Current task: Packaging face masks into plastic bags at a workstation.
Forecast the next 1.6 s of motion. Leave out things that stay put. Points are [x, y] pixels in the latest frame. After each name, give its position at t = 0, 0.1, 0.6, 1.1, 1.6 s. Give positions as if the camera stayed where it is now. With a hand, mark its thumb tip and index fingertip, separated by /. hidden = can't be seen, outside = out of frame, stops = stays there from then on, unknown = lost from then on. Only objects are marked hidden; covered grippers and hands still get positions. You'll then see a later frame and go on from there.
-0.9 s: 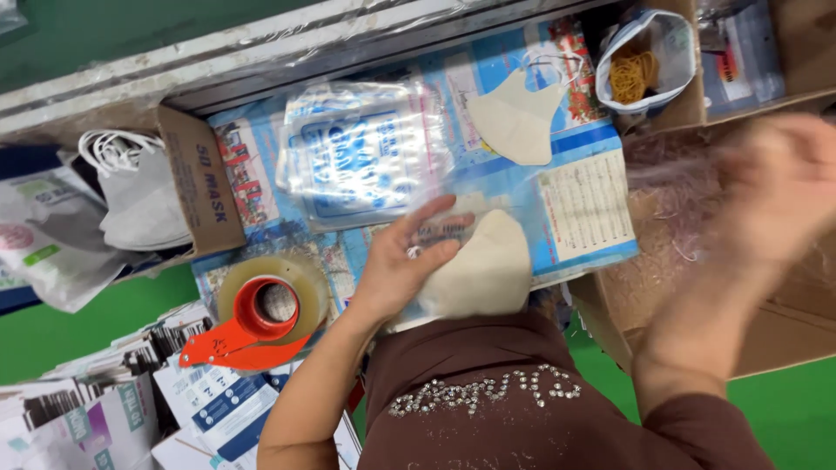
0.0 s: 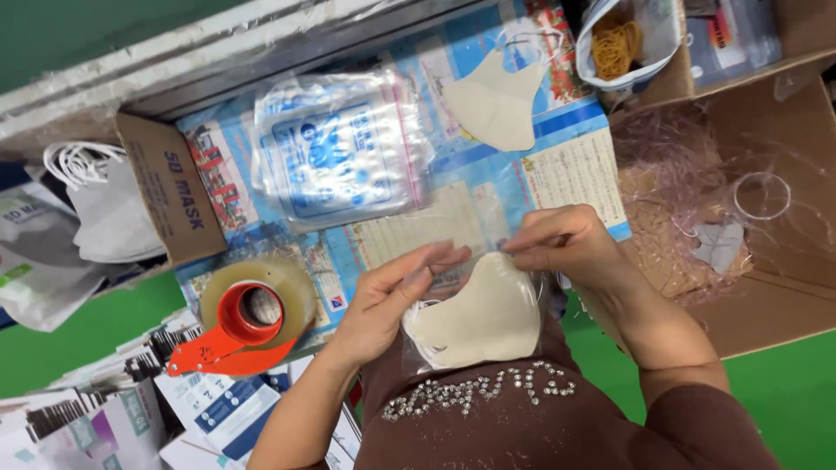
cream face masks in clear plastic bag: [475, 313] [484, 312] [469, 282] [138, 17] outside
left hand: [424, 271]/[445, 240] [419, 279]/[439, 263] [422, 290]/[420, 284] [224, 114]/[173, 99] [491, 216]/[496, 204]
right hand: [521, 261]/[513, 244] [521, 264]/[514, 255] [526, 248]/[529, 232] [504, 190]/[504, 172] outside

